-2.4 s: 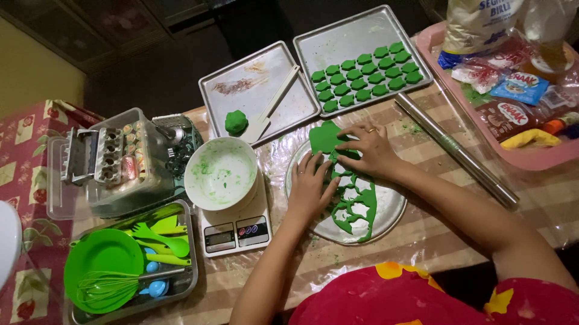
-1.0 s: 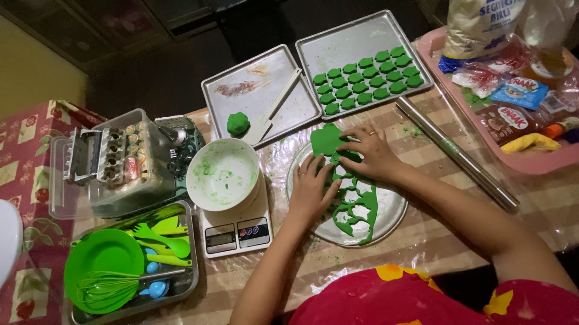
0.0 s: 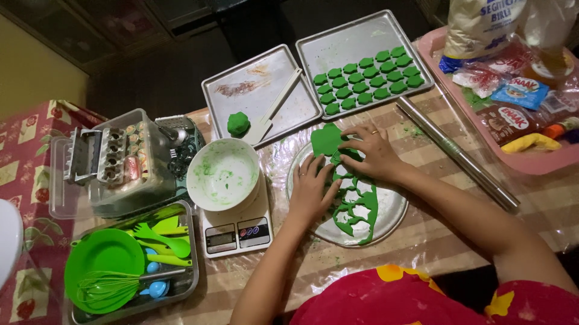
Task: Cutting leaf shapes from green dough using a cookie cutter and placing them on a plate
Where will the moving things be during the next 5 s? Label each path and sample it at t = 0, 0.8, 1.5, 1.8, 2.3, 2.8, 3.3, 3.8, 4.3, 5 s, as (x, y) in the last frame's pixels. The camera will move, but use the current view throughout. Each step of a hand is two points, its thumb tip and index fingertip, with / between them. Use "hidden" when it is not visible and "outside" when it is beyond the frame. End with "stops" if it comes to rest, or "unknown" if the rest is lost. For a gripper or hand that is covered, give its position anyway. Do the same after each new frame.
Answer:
right hand: (340, 156)/(341, 148) (340, 158)/(342, 150) (347, 152)/(348, 149) (349, 152)/(349, 150) (349, 152)/(349, 151) (349, 153)/(350, 150) (350, 154)/(349, 151) (351, 155)/(349, 150) (358, 147)/(348, 147) (340, 159)/(341, 150)

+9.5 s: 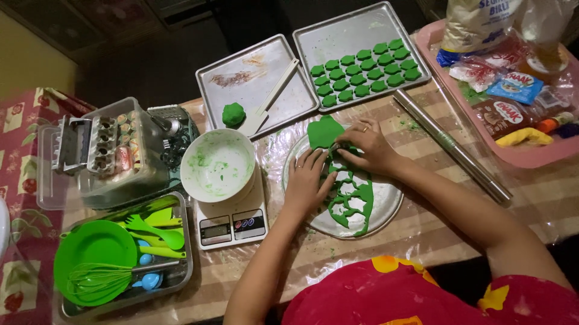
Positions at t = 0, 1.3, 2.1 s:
small leaf-shaped cookie cutter: (336, 149) (320, 175) (319, 176)
right hand: (337, 150)/(336, 142) (328, 175)/(325, 171) (327, 178)/(326, 170)

